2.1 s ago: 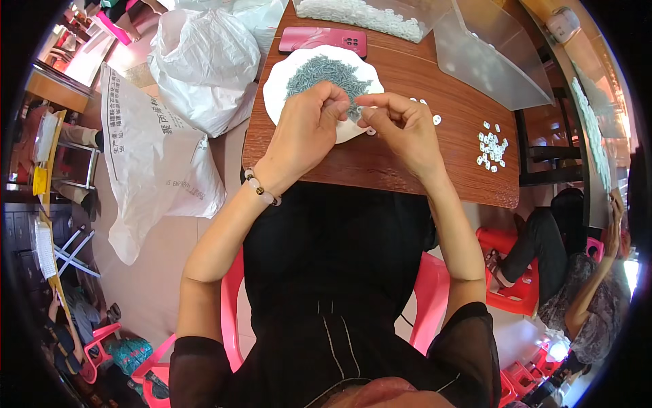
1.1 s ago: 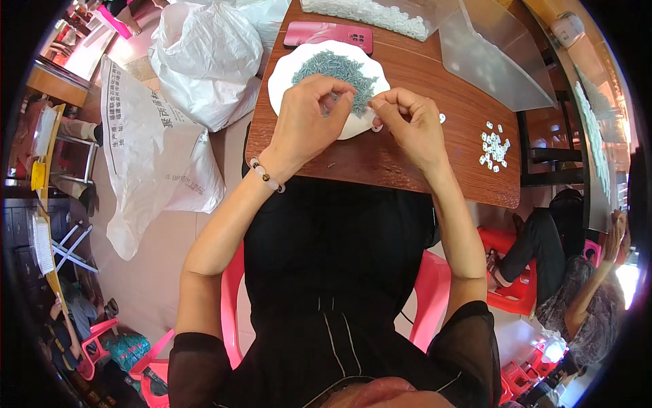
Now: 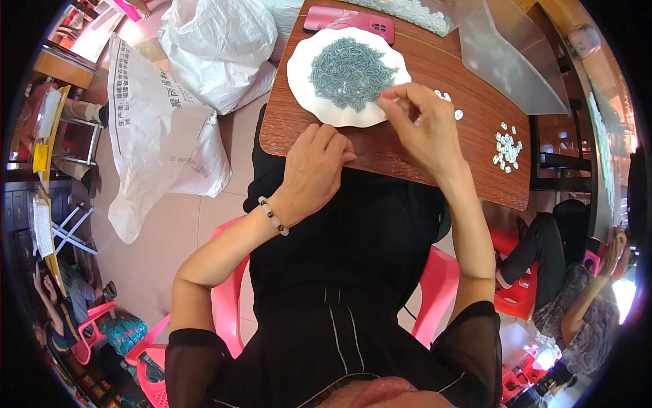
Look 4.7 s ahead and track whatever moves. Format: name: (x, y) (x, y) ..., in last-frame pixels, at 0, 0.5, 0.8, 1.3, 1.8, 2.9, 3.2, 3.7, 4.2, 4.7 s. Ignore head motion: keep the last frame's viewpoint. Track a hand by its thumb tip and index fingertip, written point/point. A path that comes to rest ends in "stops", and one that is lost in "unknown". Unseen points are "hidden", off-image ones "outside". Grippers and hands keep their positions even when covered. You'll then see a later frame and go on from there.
left hand: (349, 152)/(346, 150) (380, 170)/(376, 158) (387, 170)/(382, 159) (395, 168)/(398, 174) (396, 163)/(398, 169) (399, 172)/(399, 176) (399, 173)/(398, 177) (399, 171)/(398, 175) stops
right hand: (388, 105)/(391, 99) (390, 180)/(393, 172) (391, 185)/(395, 179) (410, 177)/(410, 174) (411, 173)/(408, 162) (414, 173)/(411, 178) stops

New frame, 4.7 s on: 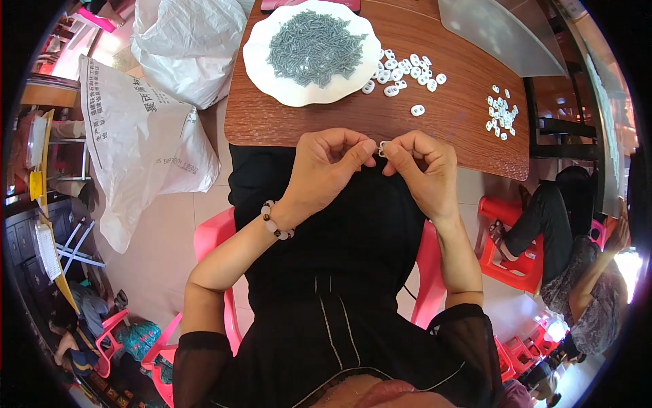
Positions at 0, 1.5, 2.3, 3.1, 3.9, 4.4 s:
small white plastic insert: (383, 149) (465, 124) (447, 124) (413, 141) stops
white oval plastic shell: (418, 110) (418, 110) (420, 141) (410, 136) (396, 128) (398, 130)
small gray metal pin: (378, 148) (459, 119) (440, 120) (422, 128) (405, 135) (405, 136)
left hand: (372, 145)/(374, 147) (416, 124)/(417, 105) (418, 136)/(417, 139) (407, 135)/(412, 134) (388, 125)/(394, 130) (391, 128)/(395, 133)
right hand: (390, 146)/(388, 154) (475, 124)/(466, 130) (458, 124)/(445, 129) (423, 141)/(414, 146) (419, 137)/(416, 142) (416, 138)/(416, 143)

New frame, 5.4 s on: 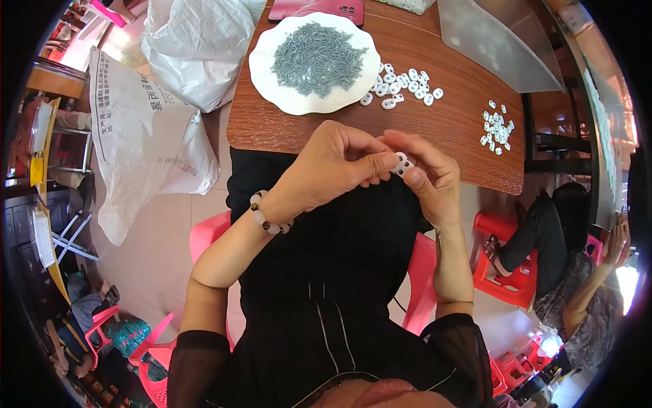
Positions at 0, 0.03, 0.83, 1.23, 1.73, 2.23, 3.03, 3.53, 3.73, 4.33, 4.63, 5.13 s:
small white plastic insert: (406, 168) (406, 170) (406, 174) (405, 177) (406, 177) hidden hidden (410, 162) (415, 165) (415, 165) (415, 166) (411, 152)
white oval plastic shell: (400, 162) (401, 163) (406, 166) (406, 170) (407, 170) (409, 170) (404, 151) (409, 155) (413, 157) (415, 160) (415, 160) (410, 151)
left hand: (397, 160)/(395, 166) (397, 161)/(395, 166) (401, 164)/(400, 175) (399, 168)/(400, 174) (400, 169)/(399, 181) (405, 166)/(402, 182) (392, 144)/(396, 161) (399, 153)/(404, 167) (402, 154)/(409, 167) (404, 160)/(412, 171) (404, 163)/(412, 175) (400, 151)/(407, 165)
right hand: (405, 166)/(394, 135) (405, 169)/(392, 138) (413, 182)/(390, 149) (407, 189)/(384, 152) (407, 187)/(386, 156) (409, 184)/(390, 154) (405, 159)/(384, 138) (416, 172)/(390, 134) (422, 173)/(394, 138) (424, 175)/(395, 144) (425, 175)/(396, 150) (421, 162)/(393, 141)

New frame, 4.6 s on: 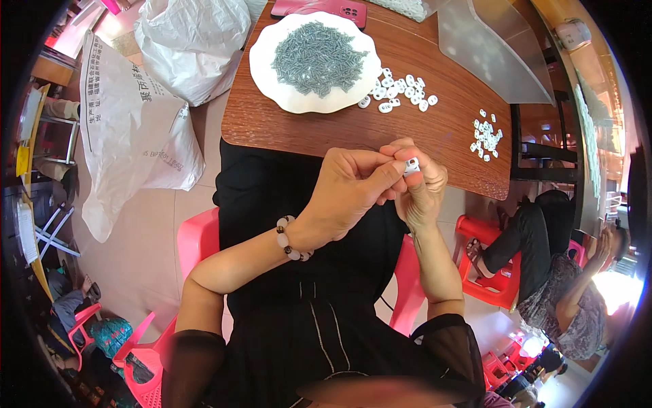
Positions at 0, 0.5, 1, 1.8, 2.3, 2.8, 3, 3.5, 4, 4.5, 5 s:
small white plastic insert: (412, 169) (408, 156) (405, 152) (406, 153) (400, 150) hidden hidden hidden hidden hidden hidden
white oval plastic shell: (412, 164) (407, 155) (404, 151) (405, 152) (399, 149) (408, 139) (469, 91) hidden hidden hidden hidden
left hand: (402, 166)/(408, 178) (397, 155)/(403, 168) (395, 150)/(404, 160) (396, 154)/(403, 159) (393, 152)/(400, 151) (388, 146)/(392, 149) (378, 137)/(384, 146) (382, 138)/(387, 148) (384, 143)/(389, 152) (385, 141)/(391, 150) (385, 141)/(391, 146)
right hand: (421, 179)/(393, 154) (417, 166)/(390, 144) (420, 162)/(389, 129) (409, 163)/(390, 134) (432, 160)/(395, 133) (419, 140)/(408, 129) (479, 96)/(474, 86) (516, 41)/(517, 41) (438, 84)/(440, 81) (405, 110)/(404, 97) (403, 110)/(409, 103)

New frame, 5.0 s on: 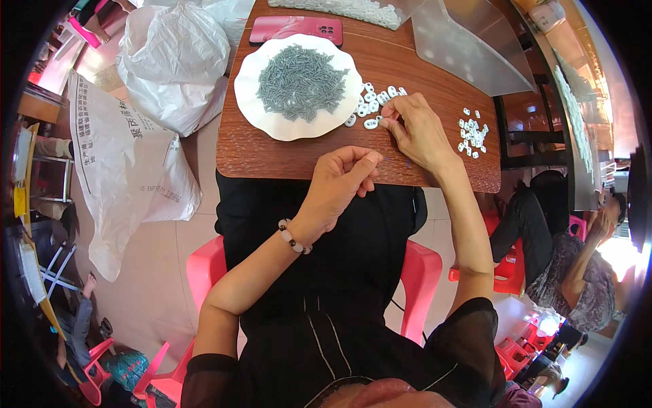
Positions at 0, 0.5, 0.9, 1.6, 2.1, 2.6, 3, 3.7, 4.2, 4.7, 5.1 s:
small white plastic insert: (380, 118) (384, 143) (391, 172) (381, 156) (383, 161) (386, 160) (382, 161) (388, 176) (397, 195) (387, 196) (384, 200)
left hand: (375, 157)/(381, 160) (376, 159)/(381, 159) (386, 164)/(388, 170) (379, 158)/(378, 164) (379, 163)/(375, 168) (383, 160)/(381, 165) (382, 160)/(379, 165) (387, 174)/(382, 179) (395, 195)/(386, 199) (384, 195)/(375, 198) (280, 196)/(283, 169)
right hand: (388, 121)/(394, 114) (394, 142)/(397, 140) (397, 163)/(394, 159) (384, 165)/(387, 160) (388, 164)/(390, 169) (370, 179)/(366, 157) (386, 151)/(377, 136) (371, 231)/(369, 200) (389, 206)/(395, 201) (383, 200)/(389, 192) (381, 201)/(386, 198)

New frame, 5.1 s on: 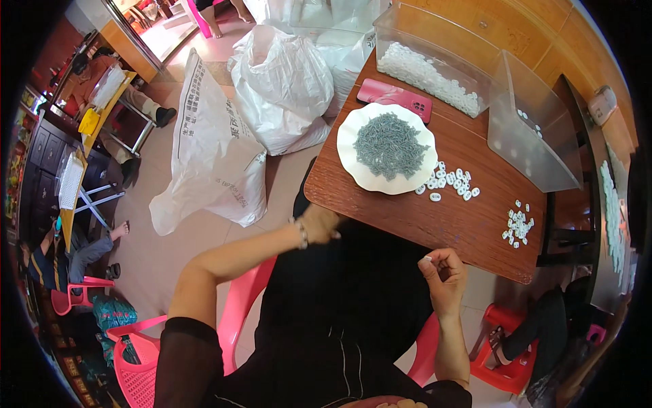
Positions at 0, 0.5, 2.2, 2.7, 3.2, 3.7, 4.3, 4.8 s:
small white plastic insert: (427, 259) (423, 260) (414, 259) (412, 261) (417, 253) stops
left hand: (340, 236)/(350, 214) (341, 210)/(348, 193) (369, 148)/(369, 141) (372, 139)/(369, 137) (373, 138)/(378, 136) stops
right hand: (424, 260)/(429, 260) (418, 262)/(423, 262) (414, 262)/(414, 260) (412, 263)/(412, 261) (417, 255)/(417, 255) stops

